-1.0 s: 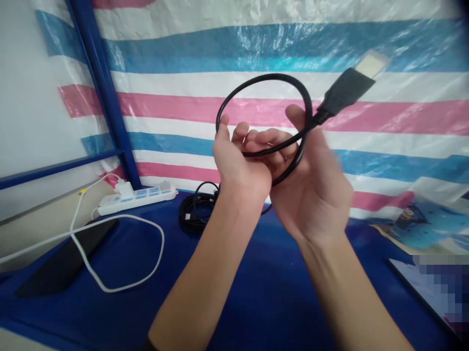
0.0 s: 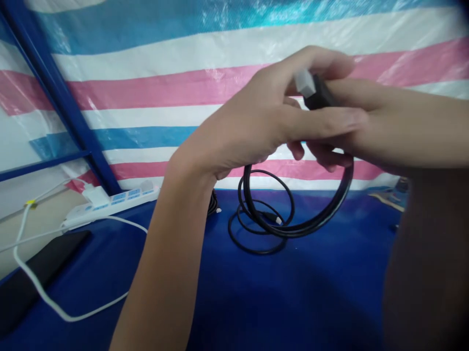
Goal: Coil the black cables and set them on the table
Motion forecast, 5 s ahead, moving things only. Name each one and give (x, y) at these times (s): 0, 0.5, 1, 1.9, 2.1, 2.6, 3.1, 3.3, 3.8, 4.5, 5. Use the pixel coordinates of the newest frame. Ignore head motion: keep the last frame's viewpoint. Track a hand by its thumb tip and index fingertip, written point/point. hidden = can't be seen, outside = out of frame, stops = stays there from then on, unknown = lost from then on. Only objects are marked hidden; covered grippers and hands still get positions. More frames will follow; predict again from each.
black HDMI cable: (297, 180) (325, 111) (332, 188) (287, 146) (274, 148) (202, 60) (217, 69) (248, 118) (281, 155) (282, 148) (286, 128)
left hand: (336, 105)/(356, 75) outside (332, 116)/(314, 144) (272, 25)/(286, 55) (248, 31)/(257, 50) unknown

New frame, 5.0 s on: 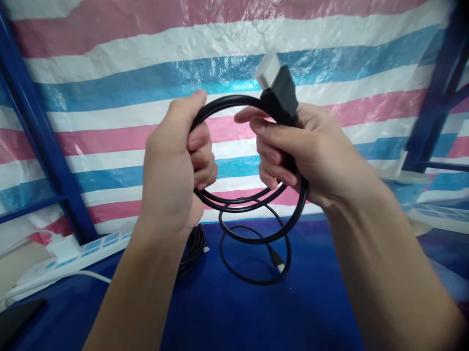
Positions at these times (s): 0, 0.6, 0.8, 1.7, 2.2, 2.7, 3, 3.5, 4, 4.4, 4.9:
black HDMI cable: (248, 175) (259, 223) (247, 204) (239, 242) (225, 229) (243, 223) (222, 163) (216, 144) (202, 137) (217, 176) (268, 188)
left hand: (204, 94)/(188, 137) (258, 172)/(251, 195) (239, 149)/(221, 166) (230, 189)/(232, 194) (234, 180)/(229, 195) (237, 163)/(239, 171) (207, 129)/(195, 137) (183, 124)/(177, 130) (192, 142)/(191, 154) (191, 142)/(192, 152) (254, 189)/(261, 234)
right hand: (251, 133)/(243, 128) (251, 169)/(227, 161) (245, 149)/(227, 138) (237, 186)/(236, 196) (223, 164)/(242, 194) (224, 135)/(237, 169) (243, 98)/(227, 128) (260, 79)/(235, 78) (190, 140)/(201, 124) (224, 159)/(216, 148) (261, 161)/(248, 151)

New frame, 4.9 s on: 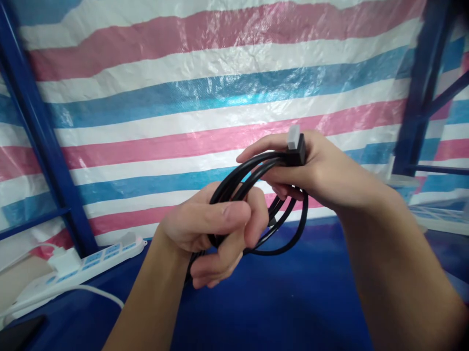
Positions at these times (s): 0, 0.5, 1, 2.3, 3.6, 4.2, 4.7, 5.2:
black HDMI cable: (258, 200) (226, 198) (244, 217) hidden hidden (267, 215) (228, 149) (209, 162)
left hand: (243, 204)/(250, 240) (211, 167)/(206, 175) (242, 198)/(232, 246) (211, 125)/(221, 161) (221, 158)/(216, 163) (242, 186)/(243, 178) (181, 146)/(186, 155) (201, 164)/(198, 167)
right hand: (253, 175)/(242, 166) (228, 173)/(233, 181) (241, 196)/(249, 200) (249, 131)/(260, 160) (244, 134)/(237, 136) (244, 171)/(222, 170) (286, 82)/(245, 103) (201, 170)/(202, 152)

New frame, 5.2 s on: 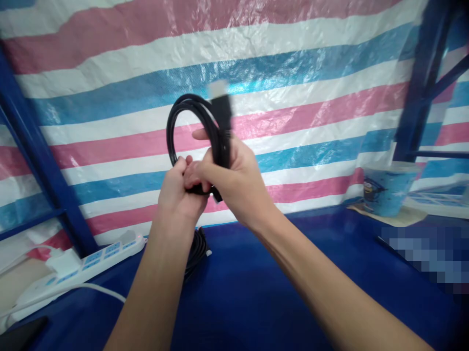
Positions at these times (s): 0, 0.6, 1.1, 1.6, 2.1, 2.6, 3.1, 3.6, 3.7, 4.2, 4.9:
black HDMI cable: (198, 141) hidden hidden (272, 190) (293, 223) (279, 239) stops
black HDMI cable: hidden hidden hidden hidden hidden hidden (183, 259) (183, 254) (178, 253) (189, 204) (200, 235)
left hand: (196, 156)/(193, 159) (214, 142)/(223, 141) (246, 176)/(243, 145) (258, 146)/(257, 150) (260, 216)/(257, 205) (246, 216)/(243, 204) (208, 247)/(195, 249) (203, 242)/(194, 245) (196, 232)/(189, 240) (202, 142)/(176, 181) (186, 157)/(178, 186)
right hand: (195, 160)/(195, 140) (248, 147)/(252, 153) (247, 163)/(242, 173) (247, 164)/(251, 171) (270, 210)/(272, 211) (276, 225)/(277, 222) (252, 191)/(253, 188) (245, 182)/(243, 179) (241, 182)/(240, 178) (200, 195)/(204, 205) (213, 187)/(214, 184)

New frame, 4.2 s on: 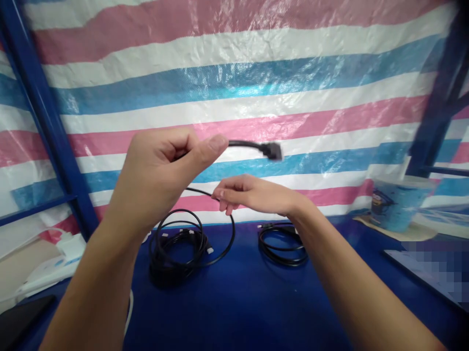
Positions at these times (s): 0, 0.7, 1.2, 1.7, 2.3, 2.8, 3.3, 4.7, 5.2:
black HDMI cable: (205, 200) (212, 231) (221, 194) (201, 133) (234, 242) (242, 223) (232, 223) (252, 210) (237, 191)
left hand: (227, 142)/(198, 177) (205, 155)/(196, 183) (205, 160)/(207, 156) unknown
right hand: (215, 193)/(215, 203) (226, 186)/(225, 183) (224, 152)/(216, 134) (212, 149)/(216, 166) (253, 208)/(248, 228) (262, 176)/(259, 184) (237, 175)/(237, 186) (253, 134)/(275, 165) (248, 118)/(256, 152)

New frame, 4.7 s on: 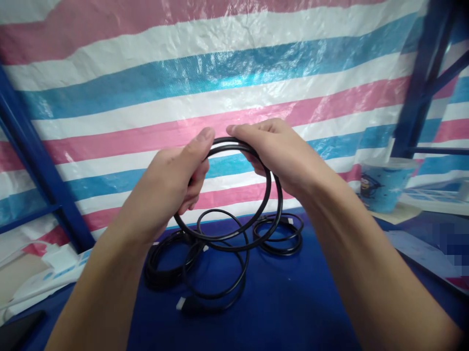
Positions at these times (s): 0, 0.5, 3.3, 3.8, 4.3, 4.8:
black HDMI cable: (229, 205) (212, 186) (219, 129) (205, 126) (162, 108) (148, 106)
left hand: (217, 131)/(195, 178) (169, 113)/(173, 160) unknown
right hand: (227, 125)/(252, 155) (216, 106)/(229, 143) (240, 132)/(225, 155) (221, 134)/(210, 160) (187, 144)/(187, 178) (185, 152)/(199, 179)

